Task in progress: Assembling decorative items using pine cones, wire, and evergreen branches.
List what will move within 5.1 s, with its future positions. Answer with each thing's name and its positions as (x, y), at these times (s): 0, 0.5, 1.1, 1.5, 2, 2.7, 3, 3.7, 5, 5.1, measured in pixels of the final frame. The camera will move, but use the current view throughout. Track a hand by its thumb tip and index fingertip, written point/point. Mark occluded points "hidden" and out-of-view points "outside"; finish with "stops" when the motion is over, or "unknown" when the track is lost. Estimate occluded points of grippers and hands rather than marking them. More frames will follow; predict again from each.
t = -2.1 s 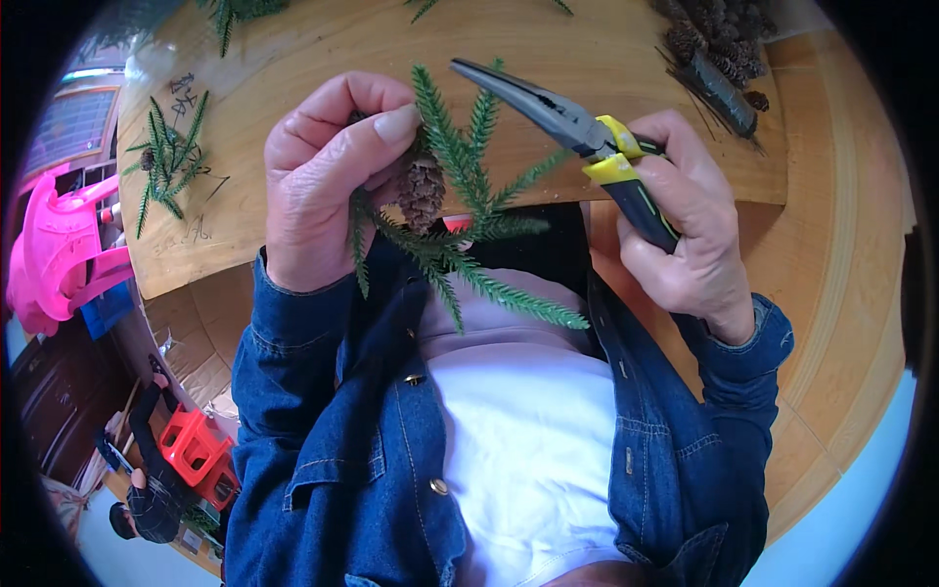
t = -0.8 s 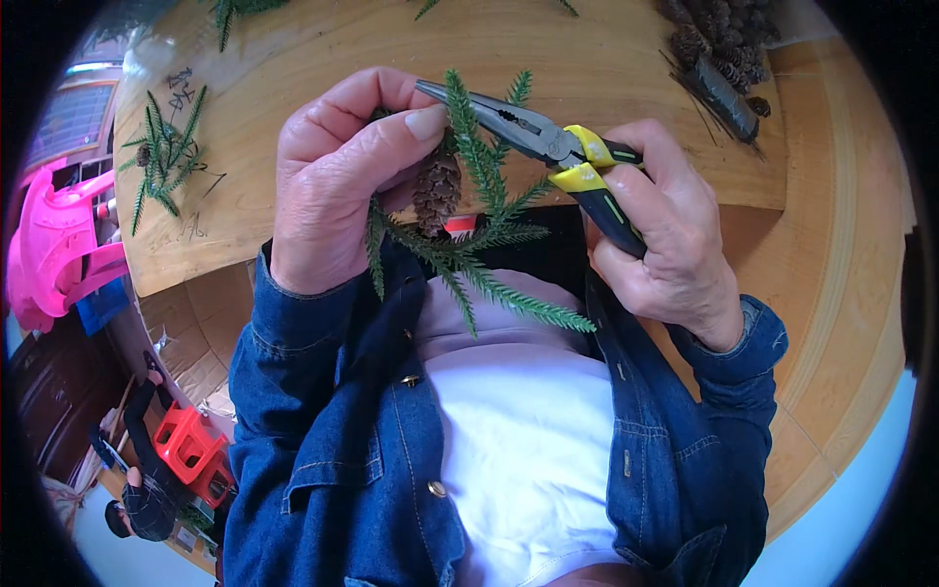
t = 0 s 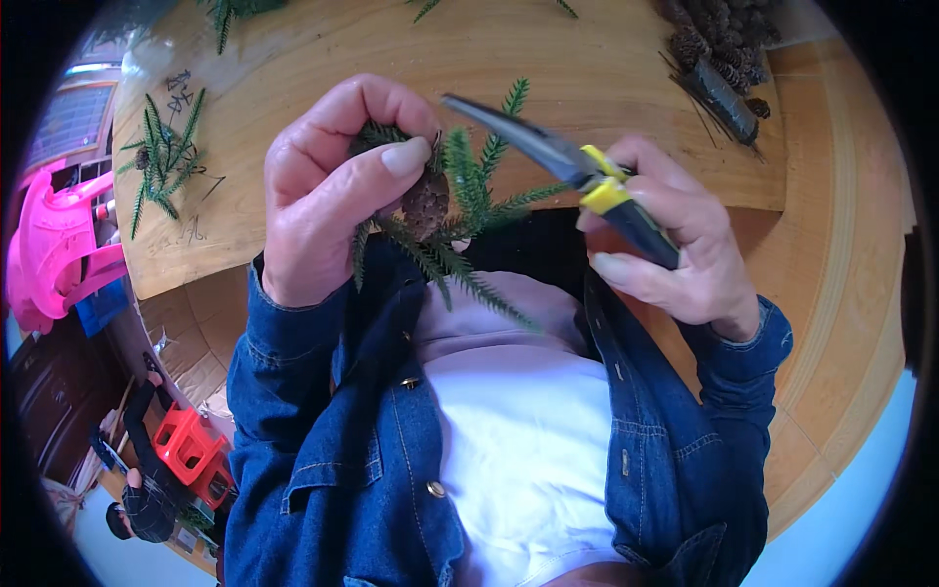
yellow and black needle-nose pliers: (590, 176) (591, 215) (608, 222) (596, 202) (591, 178) (524, 201) (526, 174) (791, 163) (779, 134) (779, 145)
evergreen sprig with pine cone: (440, 208) (449, 222) (469, 237) (457, 200) (186, 123) (187, 101) (151, 281) hidden hidden hidden
evergreen sprig with pine cone: (161, 158) (161, 158) (161, 158) (161, 158) (168, 146) (172, 138) (143, 297) hidden hidden hidden
left hand: (411, 146)/(427, 125) (420, 191)/(425, 117) (445, 203)/(450, 110) (422, 176)/(424, 82) (118, 144)/(125, 97) (171, 150)/(151, 107) (148, 300)/(118, 288) (271, 293)/(270, 295) (522, 268)/(526, 266) (542, 268)/(547, 267)
right hand: (612, 262)/(598, 218) (645, 329)/(603, 257) (644, 285)/(619, 265) (626, 299)/(603, 247) (613, 271)/(599, 227) (569, 267)/(558, 248) (557, 247)/(546, 223) (768, 187)/(767, 186) (763, 161)/(769, 167) (767, 171)/(775, 179)

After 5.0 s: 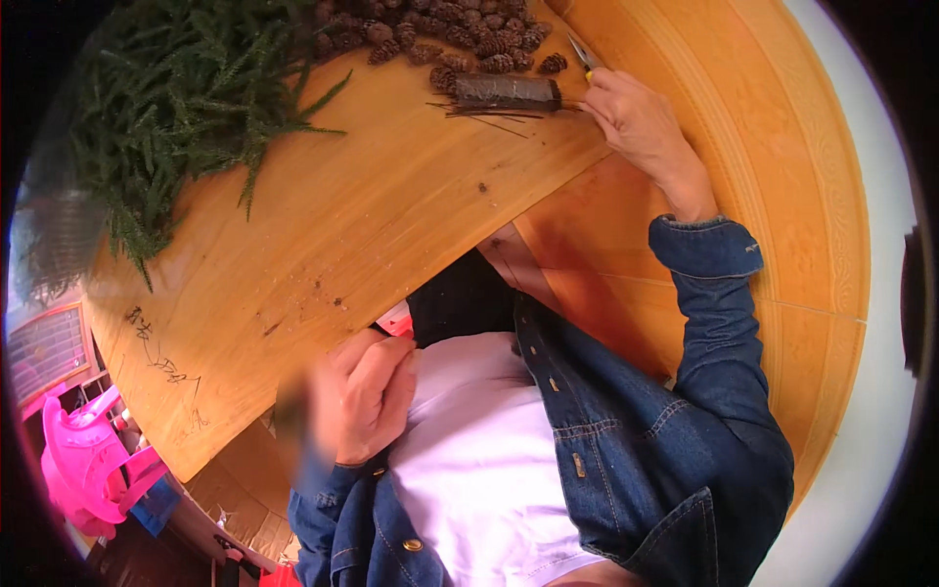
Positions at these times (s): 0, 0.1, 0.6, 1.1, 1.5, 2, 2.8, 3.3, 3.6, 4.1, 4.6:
thin brown wire: (572, 106) (581, 106) (537, 126) (466, 164) (504, 150) (493, 150) (321, 292) (299, 289) (300, 288) (321, 298) (334, 339)
small brown pine cone: (383, 53) (383, 53) (383, 53) (383, 53) (383, 53) (355, 71) (309, 291) (314, 298) (316, 297) (318, 302) (348, 355)
left hand: (405, 352)/(406, 349) (416, 345)/(417, 342) (474, 258)/(467, 255) (449, 139)/(458, 161) (364, 45)/(361, 46) (355, 77)/(343, 65) (318, 303)/(283, 291) (326, 320)/(288, 295) (318, 323)/(305, 290) (287, 301)/(298, 275) (311, 338)/(343, 326)
right hand: (590, 103)/(601, 103) (600, 108)/(614, 108) (633, 169)/(648, 179) (486, 186)/(497, 197) (509, 164)/(504, 168) (501, 166)/(492, 162) (357, 302)/(347, 295) (339, 308)/(307, 278) (346, 305)/(315, 279) (354, 303)/(332, 290) (395, 339)/(375, 336)

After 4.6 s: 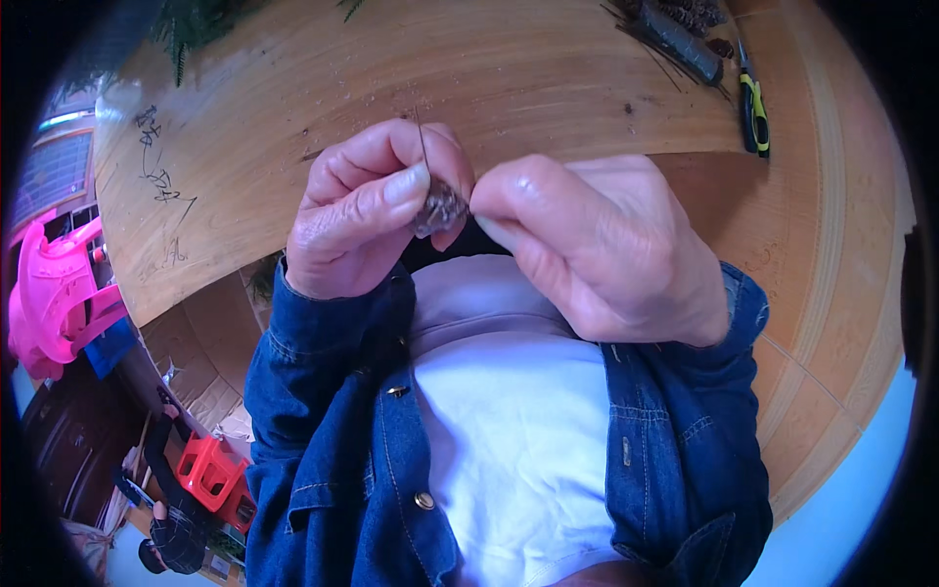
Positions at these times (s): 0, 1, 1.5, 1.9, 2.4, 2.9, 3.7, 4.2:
thin brown wire: (431, 179) (479, 147) (484, 150) (488, 159) (532, 216) (521, 202) (487, 183) (497, 175)
small brown pine cone: (439, 208) (487, 163) (481, 168) (487, 176) (507, 197) (493, 190) (470, 178) (495, 195)
left hand: (401, 163)/(451, 168) (472, 171)/(496, 135) (482, 186)/(494, 143) (487, 189)/(492, 158) (498, 193)/(523, 179) (475, 181)/(505, 164) (448, 158)/(465, 140) (468, 181)/(484, 156)
right hand: (509, 214)/(496, 196) (555, 199)/(548, 188) (556, 186)/(554, 178) (538, 184)/(555, 177) (484, 153)/(505, 172) (484, 128)/(504, 141) (505, 217)/(503, 190) (520, 179)/(537, 181)

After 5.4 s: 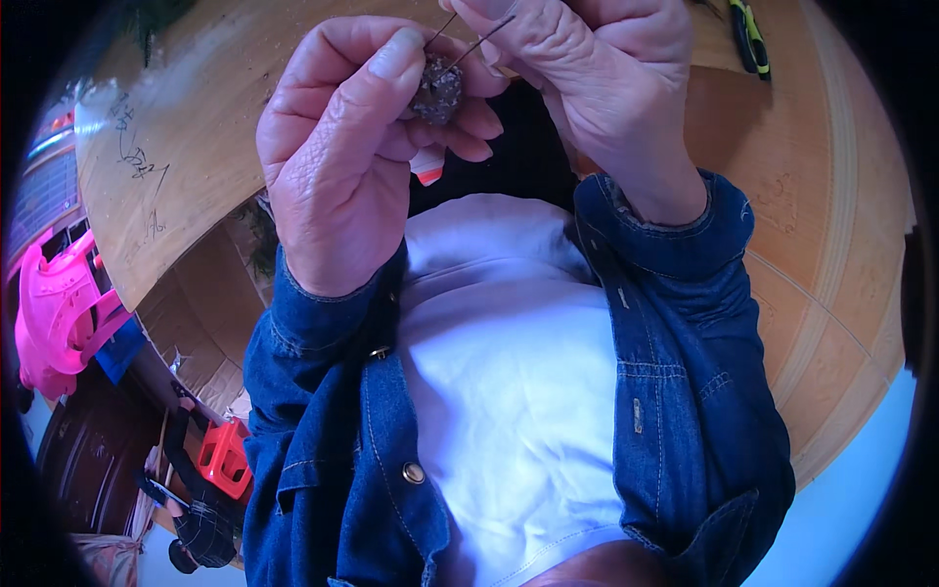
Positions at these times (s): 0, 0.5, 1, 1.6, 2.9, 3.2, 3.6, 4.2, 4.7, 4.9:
thin brown wire: (452, 62) (449, 62) (439, 46) (428, 28) (429, 34) (438, 40) (432, 39) (405, 71) hidden hidden
small brown pine cone: (434, 90) (439, 95) (440, 99) (407, 64) (424, 74) (424, 72) (414, 71) (399, 99) (376, 124) (372, 137)
left hand: (355, 61)/(420, 38) (395, 64)/(435, 62) (452, 101)/(439, 71) (430, 79)/(419, 46) (423, 85)/(410, 44) (443, 88)/(424, 44) (433, 82)/(420, 38) (368, 91)/(408, 74) (367, 125)/(407, 114) (356, 138)/(397, 130)
right hand: outside (482, 67)/(467, 52) (454, 54)/(477, 61) (436, 20)/(435, 24) outside/(461, 29) outside/(477, 38) (440, 15)/(450, 30) (415, 81)/(418, 52) (433, 108)/(408, 74) (420, 143)/(391, 108)

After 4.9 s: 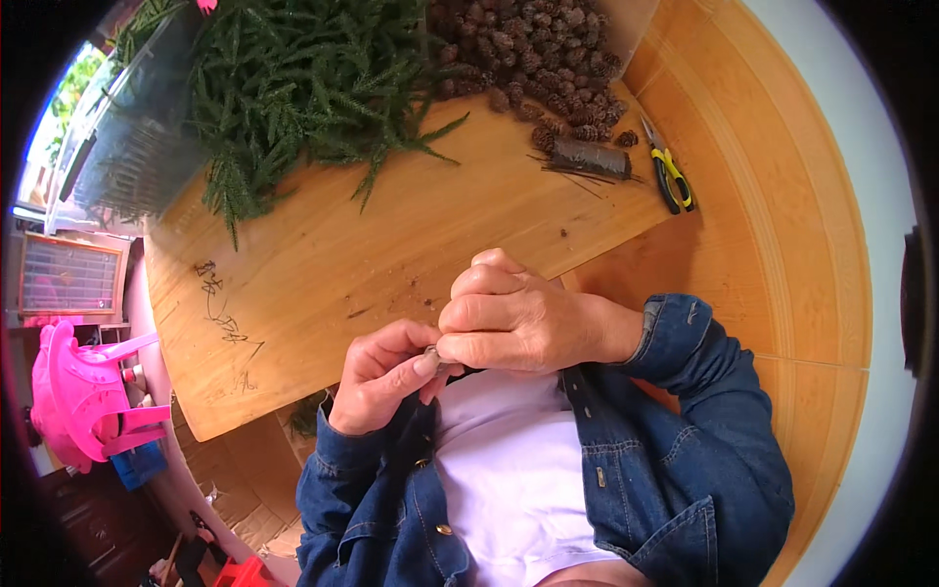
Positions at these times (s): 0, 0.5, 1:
small brown pine cone: (436, 357) (436, 345) (435, 338)
left hand: (429, 358)/(448, 351) (448, 353)/(445, 339) (448, 333)/(440, 321)
right hand: (465, 362)/(452, 349) (462, 348)/(476, 335) (465, 328)/(474, 322)

